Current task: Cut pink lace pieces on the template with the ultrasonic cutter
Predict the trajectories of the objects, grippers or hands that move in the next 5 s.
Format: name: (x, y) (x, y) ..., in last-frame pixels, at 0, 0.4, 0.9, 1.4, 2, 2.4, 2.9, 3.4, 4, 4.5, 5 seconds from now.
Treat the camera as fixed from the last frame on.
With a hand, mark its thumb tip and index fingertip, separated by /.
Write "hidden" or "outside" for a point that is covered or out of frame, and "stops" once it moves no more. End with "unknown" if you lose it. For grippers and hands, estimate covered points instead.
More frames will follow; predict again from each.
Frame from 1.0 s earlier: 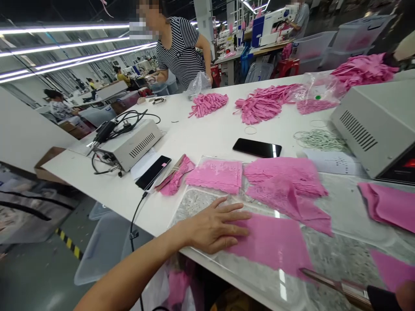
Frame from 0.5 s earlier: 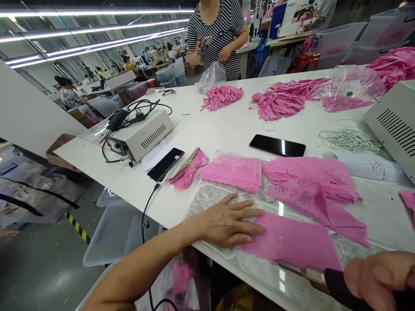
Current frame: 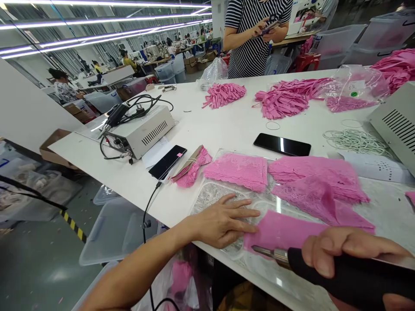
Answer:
black handheld ultrasonic cutter: (337, 274) (315, 265) (316, 266) (317, 255) (350, 249) (385, 227) (376, 224) (374, 225) (368, 228) (352, 229) (347, 229)
left hand: (243, 233)/(255, 233) (232, 229)/(249, 240) (228, 226)/(246, 240) (224, 230)/(243, 243) (227, 231)/(246, 239) (256, 244)/(268, 234) (260, 250)/(269, 231) (260, 250)/(270, 233) (253, 254)/(259, 243) (249, 261)/(256, 248) (242, 261)/(250, 250)
right hand: (378, 280)/(344, 252) (346, 269)/(326, 247) (344, 273)/(323, 256) (348, 261)/(326, 243) (385, 248)/(357, 230) (380, 214)/(369, 209) (365, 210)/(354, 203) (361, 211)/(356, 208) (369, 215)/(354, 209) (364, 218)/(348, 212) (349, 217)/(341, 214)

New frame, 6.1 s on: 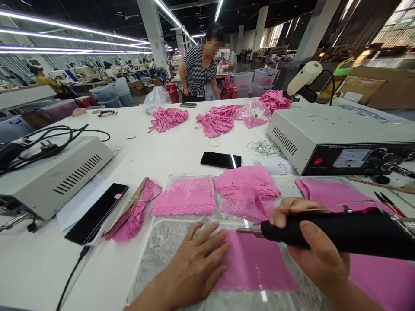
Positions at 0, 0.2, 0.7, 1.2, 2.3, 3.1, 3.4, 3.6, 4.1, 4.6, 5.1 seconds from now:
black handheld ultrasonic cutter: (327, 232) (325, 231) (338, 229) (344, 229) (393, 227) (401, 233) (399, 233) (405, 234) outside outside outside
right hand: (300, 218)/(294, 213) (298, 219)/(292, 213) (316, 216)/(307, 211) (317, 215)/(309, 212) (354, 212)/(345, 211) (374, 221)/(360, 215) (375, 224)/(356, 217) (371, 222)/(354, 217) outside/(390, 242) outside/(388, 252) outside

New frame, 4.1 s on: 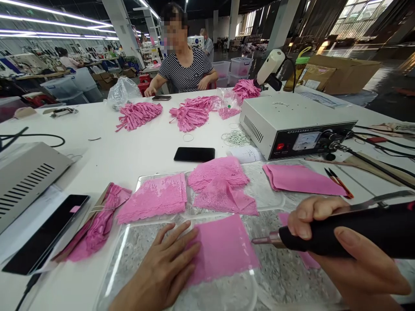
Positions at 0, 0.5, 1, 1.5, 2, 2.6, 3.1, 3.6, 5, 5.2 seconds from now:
black handheld ultrasonic cutter: (340, 235) (341, 243) (375, 232) outside outside outside outside outside outside outside
left hand: (187, 260)/(200, 248) (187, 261)/(201, 249) (186, 262)/(200, 248) (303, 294)/(290, 267) (318, 282)/(308, 252) (319, 280)/(303, 240) (323, 283)/(305, 242) (323, 281)/(308, 244) (331, 296)/(310, 259) (301, 270)/(301, 254)
right hand: (336, 225)/(320, 218) (335, 235)/(316, 229) (378, 222)/(352, 216) (388, 196)/(374, 192) (386, 195)/(370, 191) (396, 194)/(376, 189) (389, 194)/(372, 189) (378, 194)/(365, 189) outside outside

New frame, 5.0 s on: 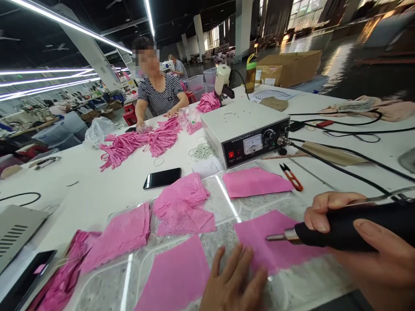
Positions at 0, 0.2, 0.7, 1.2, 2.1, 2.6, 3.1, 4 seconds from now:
black handheld ultrasonic cutter: (350, 229) (409, 225) outside (387, 208) (346, 210) (326, 216) (305, 221) (291, 226)
left hand: outside/(262, 273) (258, 286)/(259, 268) (285, 300)/(270, 254) (271, 293)/(258, 255) (267, 303)/(252, 261) (269, 309)/(254, 264) outside/(258, 272) (267, 308)/(264, 294)
right hand: (348, 216)/(341, 211) (397, 210)/(386, 206) (405, 203)/(392, 195) (363, 198)/(352, 191) (338, 202)/(331, 195) (320, 206)/(314, 202) (306, 208)/(301, 205) (285, 218)/(277, 216)

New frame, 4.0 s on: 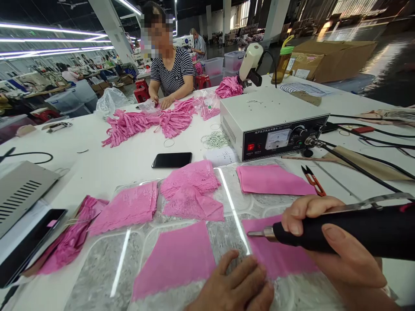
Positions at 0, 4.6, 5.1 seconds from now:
black handheld ultrasonic cutter: (337, 233) outside outside
right hand: (330, 223)/(316, 218) outside outside

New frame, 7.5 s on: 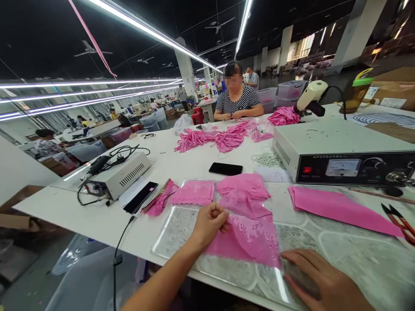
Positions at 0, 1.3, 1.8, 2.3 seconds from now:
pink lace fabric panel: (224, 246) (230, 229) (191, 194) (190, 194)
pink lace fabric panel: (253, 238) (228, 227) (191, 192) (191, 192)
left hand: (232, 210)/(225, 216) (196, 220)/(198, 225) (174, 190)/(175, 196) (223, 205)/(223, 209)
right hand: (289, 273)/(284, 260) (243, 209)/(251, 219) (206, 187)/(208, 185) (260, 219)/(258, 225)

